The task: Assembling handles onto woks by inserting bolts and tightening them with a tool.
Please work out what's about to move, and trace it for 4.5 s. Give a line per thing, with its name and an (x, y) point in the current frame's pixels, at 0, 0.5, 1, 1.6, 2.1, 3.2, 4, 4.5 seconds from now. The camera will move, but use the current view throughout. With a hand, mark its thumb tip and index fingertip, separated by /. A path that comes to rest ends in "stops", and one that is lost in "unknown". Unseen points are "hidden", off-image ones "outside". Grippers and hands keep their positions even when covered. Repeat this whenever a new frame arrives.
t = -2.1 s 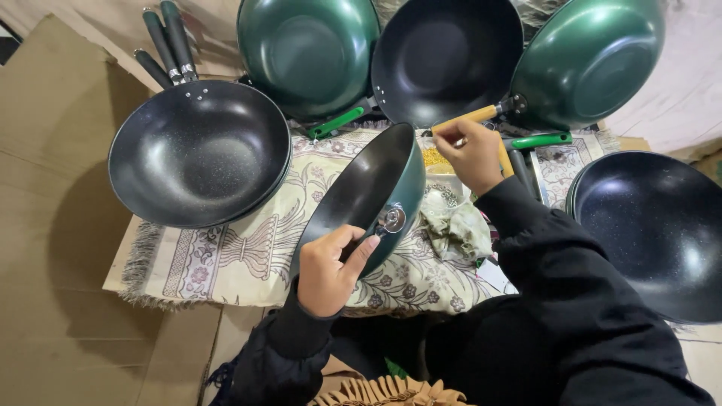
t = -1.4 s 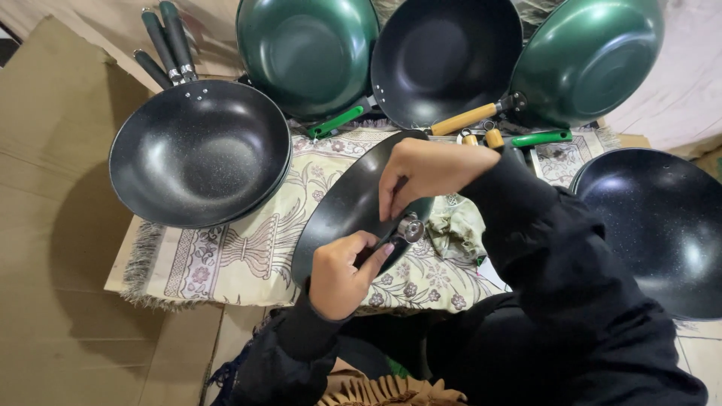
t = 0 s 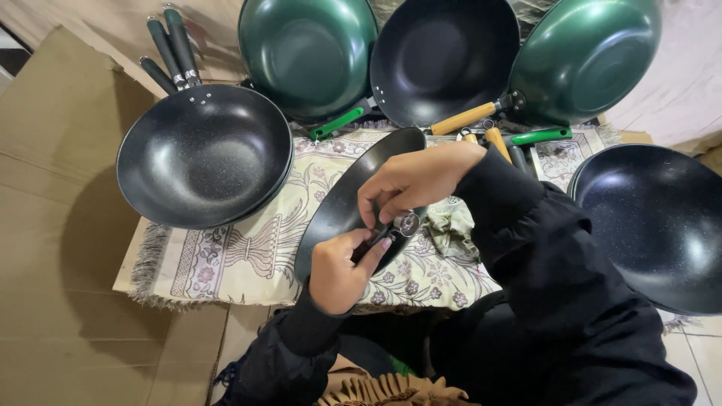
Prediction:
left hand: (389, 240)/(380, 246) (386, 237)/(382, 237) (385, 236)/(385, 236) (382, 232)/(380, 233) (385, 234)/(384, 235) (386, 234)/(385, 236) (385, 226)/(382, 229) (381, 223)/(380, 228)
right hand: (384, 218)/(374, 225) (390, 169)/(378, 158) (443, 171)/(441, 168) (439, 188)/(440, 188) (443, 188)/(446, 188) (442, 186)/(443, 189) (439, 165)/(448, 161) (404, 221)/(406, 224)

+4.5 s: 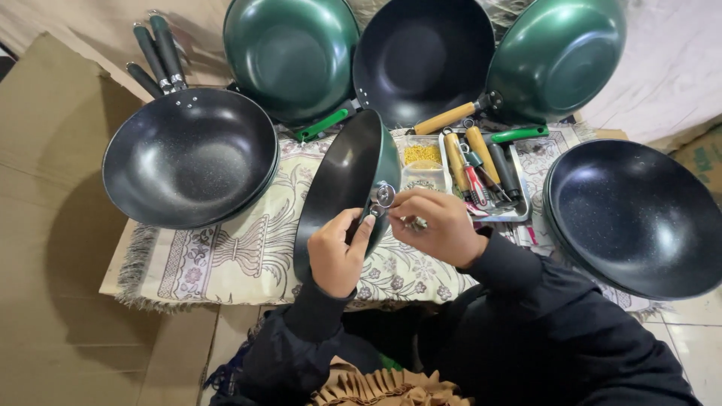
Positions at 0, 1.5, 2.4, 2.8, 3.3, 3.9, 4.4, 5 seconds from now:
right hand: (391, 212)/(393, 214) (384, 213)/(378, 215) (385, 214)/(384, 212) (386, 212)/(386, 211) (387, 219)/(391, 218) (384, 222)/(389, 218) stops

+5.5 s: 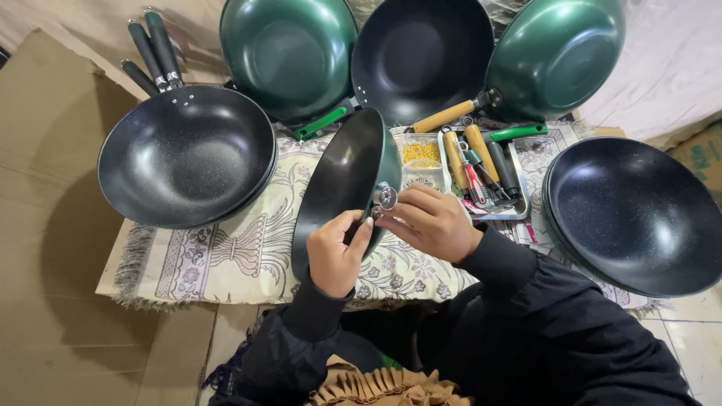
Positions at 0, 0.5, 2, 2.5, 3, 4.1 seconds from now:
left hand: (369, 217)/(371, 223) (369, 217)/(373, 223) (368, 218)/(369, 212) (368, 218)/(369, 212) (369, 220)/(370, 211) (391, 203)/(385, 197)
right hand: (382, 212)/(383, 209) (385, 211)/(382, 212) (385, 209)/(379, 209) (385, 214)/(376, 216) (381, 214)/(383, 212) (396, 193)/(408, 177)

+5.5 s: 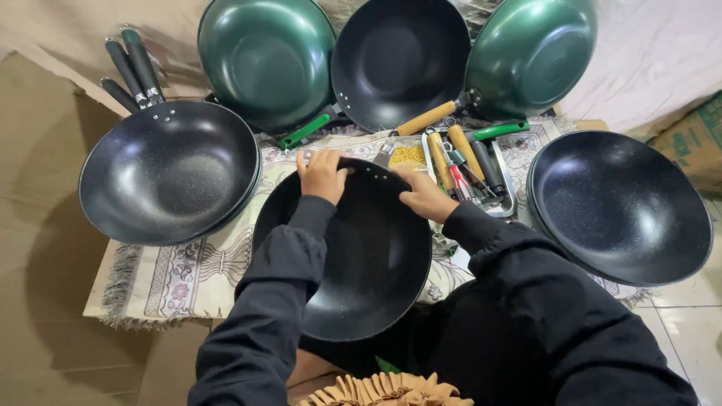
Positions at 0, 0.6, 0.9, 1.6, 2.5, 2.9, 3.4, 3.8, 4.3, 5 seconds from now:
green wok with black interior and metal handle bracket: (344, 248) (333, 247) (331, 247) (332, 246) (339, 244) (351, 239) (346, 225) (346, 225) (346, 225) (362, 232)
clear plastic cup of bolts and nuts: hidden (404, 177) (389, 163) (352, 128) stops
screwdriver with red, white and black handle: (458, 178) (458, 178) (458, 178) (458, 178) (458, 178) (458, 178) (458, 178) (453, 164) (427, 157) (373, 192)
left hand: (345, 172)/(343, 156) (329, 170)/(314, 160) (326, 169)/(312, 160) (325, 171)/(310, 161) (318, 172)/(313, 165) (318, 176)/(313, 163) (427, 166)/(430, 152) (479, 165)/(462, 164) (426, 171)/(415, 157) (332, 195)/(306, 174)
right hand: (405, 198)/(382, 172) (403, 203)/(405, 199) (384, 187)/(382, 180) (374, 158)/(362, 143) (402, 203)/(397, 182) (407, 191)/(404, 172) (462, 164)/(467, 163) (460, 172)/(460, 171) (422, 174)/(435, 165) (369, 204)/(380, 199)

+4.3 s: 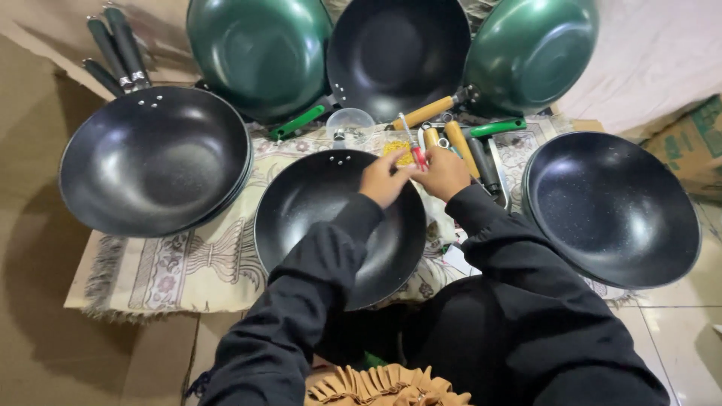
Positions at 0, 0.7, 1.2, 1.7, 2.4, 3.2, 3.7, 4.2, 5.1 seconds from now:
green wok with black interior and metal handle bracket: (337, 227) (350, 231) stops
screwdriver with red, white and black handle: (417, 153) (362, 188) (354, 193) (351, 193) stops
left hand: (416, 168)/(405, 153) (319, 192)/(293, 170) (357, 198)/(351, 188) (358, 204)/(348, 189) (358, 210)/(341, 190) (348, 201)/(338, 190) (349, 203)/(340, 188) (350, 199)/(334, 186) (355, 205)/(341, 189)
right hand: (413, 171)/(426, 161) (358, 201)/(370, 195) (354, 200)/(360, 205) (354, 200)/(357, 202) (354, 202)/(355, 197) (353, 221)/(356, 200) (350, 222)/(352, 200) (349, 224)/(354, 196) (350, 226)/(353, 207)

